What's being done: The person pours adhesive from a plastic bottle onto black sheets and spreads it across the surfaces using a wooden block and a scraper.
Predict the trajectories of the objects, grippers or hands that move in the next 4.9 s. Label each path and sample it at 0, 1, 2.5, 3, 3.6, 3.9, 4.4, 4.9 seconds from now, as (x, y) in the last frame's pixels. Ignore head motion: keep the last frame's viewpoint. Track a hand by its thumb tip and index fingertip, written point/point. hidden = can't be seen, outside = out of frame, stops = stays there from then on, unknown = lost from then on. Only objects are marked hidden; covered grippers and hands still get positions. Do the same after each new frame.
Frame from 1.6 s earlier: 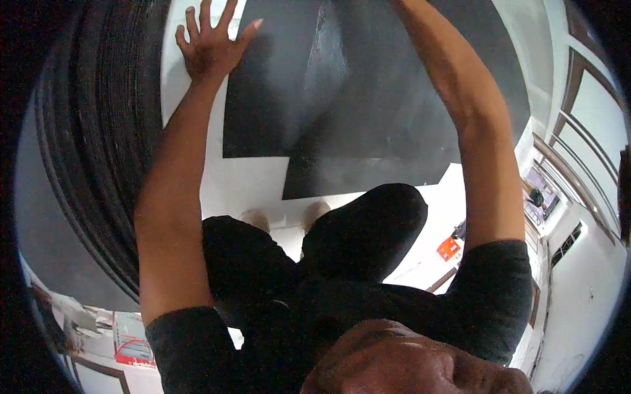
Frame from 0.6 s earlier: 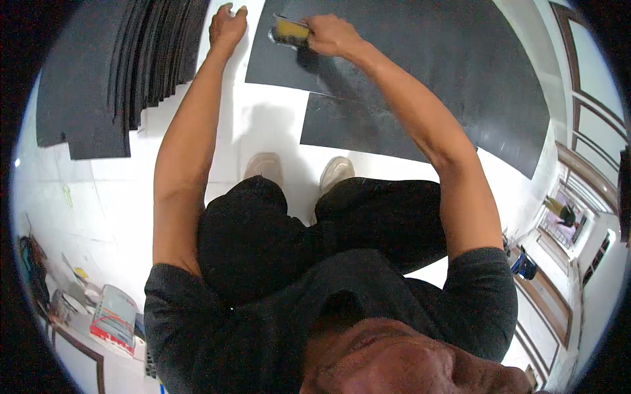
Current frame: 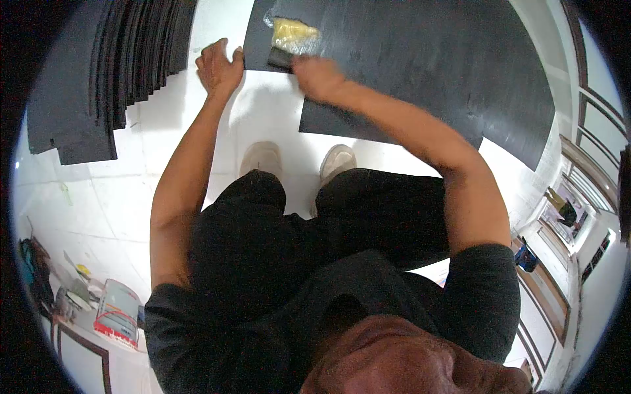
wood-patterned scraper with black back: (286, 59) (281, 50) (280, 11) outside outside outside (419, 103) (428, 139)
long black sheet strip: (279, 15) (279, 15) (279, 15) outside outside outside outside outside
left hand: (238, 53)/(223, 40) (253, 69)/(228, 47) (248, 57)/(239, 54) (261, 57)/(257, 51) (251, 74)/(248, 66) (229, 82)/(232, 76) (253, 84)/(238, 81) unknown
right hand: (303, 73)/(302, 61) (276, 46)/(289, 40) (299, 30)/(297, 18) (262, 6)/outside outside unknown

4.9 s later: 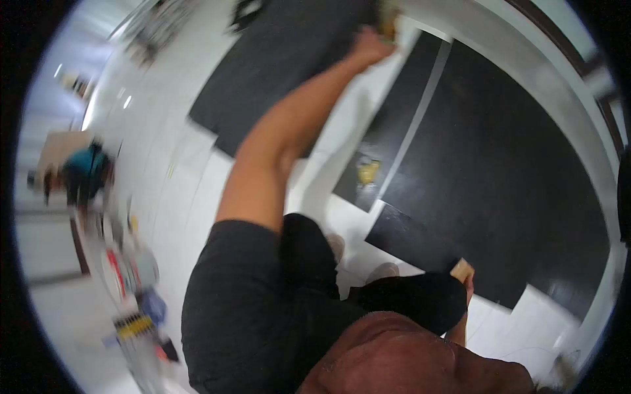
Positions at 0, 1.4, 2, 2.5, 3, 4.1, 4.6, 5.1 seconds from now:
wood-patterned scraper with black back: (461, 271) (471, 268) (460, 285) (453, 282) stops
plastic bottle of adhesive: (387, 20) (392, 38) (389, 127) (299, 176) (270, 188) (237, 182) stops
long black sheet strip: (396, 116) (396, 116) (396, 116) (396, 116) (396, 116) (396, 116) (387, 126) (338, 111)
left hand: (403, 53)/(373, 33) (401, 40)/(390, 31) (391, 127)/(379, 104) (297, 184)/(277, 160) (267, 198)/(249, 181) (347, 197)/(334, 188) (332, 183)/(323, 179) (213, 156)/(200, 136)
right hand: (473, 275)/(462, 268) (473, 274)/(466, 267) (459, 292)/(455, 284) (456, 288)/(454, 283) (455, 294)/(449, 290) (488, 256)/(494, 258) (439, 140)/(436, 131) (343, 92)/(327, 72)

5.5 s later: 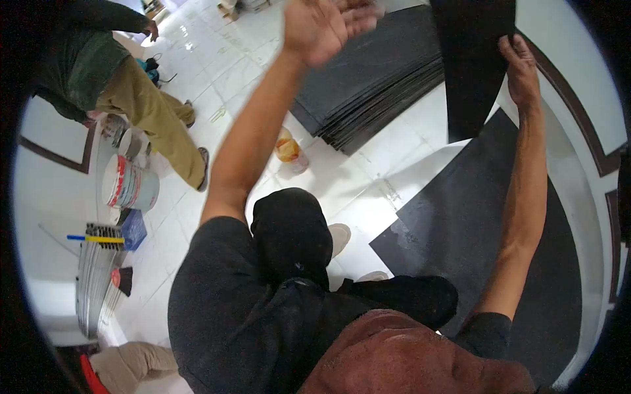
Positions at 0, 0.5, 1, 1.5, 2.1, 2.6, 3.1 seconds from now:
wood-patterned scraper with black back: (433, 311) (433, 311) (433, 311) (433, 311) (433, 311) (426, 322) (428, 322)
long black sheet strip: (475, 44) (438, 108) (410, 151) (419, 155) (428, 149) (441, 186) (441, 186)

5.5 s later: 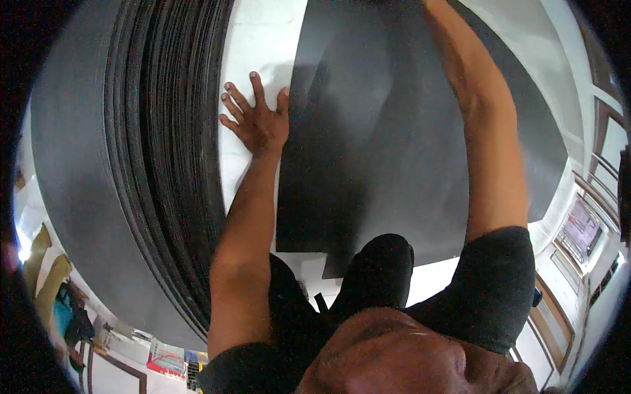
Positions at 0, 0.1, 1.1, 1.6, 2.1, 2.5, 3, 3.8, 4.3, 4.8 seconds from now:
wood-patterned scraper with black back: hidden hidden (330, 198) (327, 152) (323, 102) (307, 172) (327, 119) (284, 217) (319, 256) (310, 242)

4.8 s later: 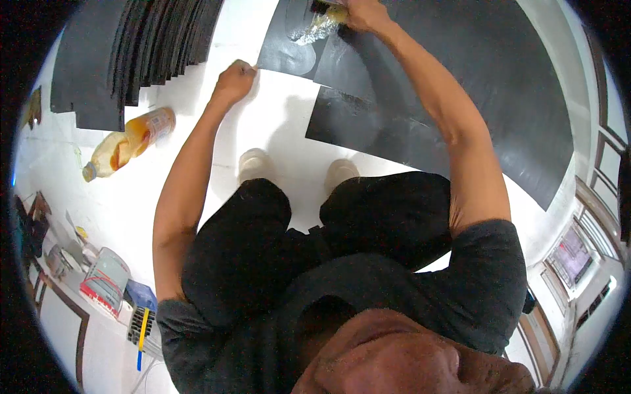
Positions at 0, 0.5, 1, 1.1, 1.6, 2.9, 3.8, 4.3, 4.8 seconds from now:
wood-patterned scraper with black back: (330, 6) (303, 64) (336, 83) (356, 88) (474, 168) (413, 142) (364, 139) (354, 156) (352, 152)
long black sheet strip: (404, 138) (404, 138) (404, 138) (404, 138) (408, 143) (427, 153) (424, 148) stops
left hand: (255, 69)/(246, 68) (281, 94)/(266, 87) (324, 142)/(308, 116) (323, 138)/(310, 116) (322, 123)/(319, 121) (376, 101)/(395, 120) (367, 103)/(385, 120) (380, 92)/(390, 109) (373, 88)/(381, 103)
right hand: (336, 9)/(345, 2) (324, 67)/(311, 60) (367, 87)/(344, 79) (393, 91)/(366, 81) (465, 168)/(464, 155) (407, 154)/(411, 146) (378, 156)/(378, 143) (377, 168)/(369, 155) (369, 169)/(364, 157)

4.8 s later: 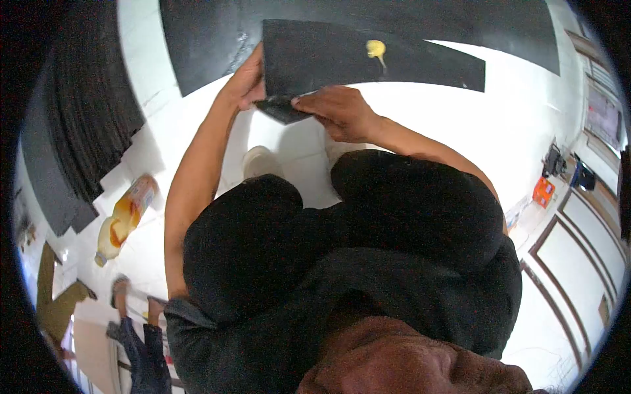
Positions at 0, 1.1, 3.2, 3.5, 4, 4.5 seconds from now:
wood-patterned scraper with black back: (284, 108) (436, 56) hidden (511, 116) (469, 126) (491, 106)
long black sheet strip: (378, 55) (427, 56) (526, 94) (485, 104) (472, 113) (464, 111)
left hand: (265, 38)/(293, 46) (255, 55)/(266, 53) (436, 108)/(427, 97) (396, 99)/(396, 77) (369, 91)/(363, 85) (331, 94)/(318, 90)
right hand: (317, 113)/(296, 105) (443, 49)/(438, 50) unknown

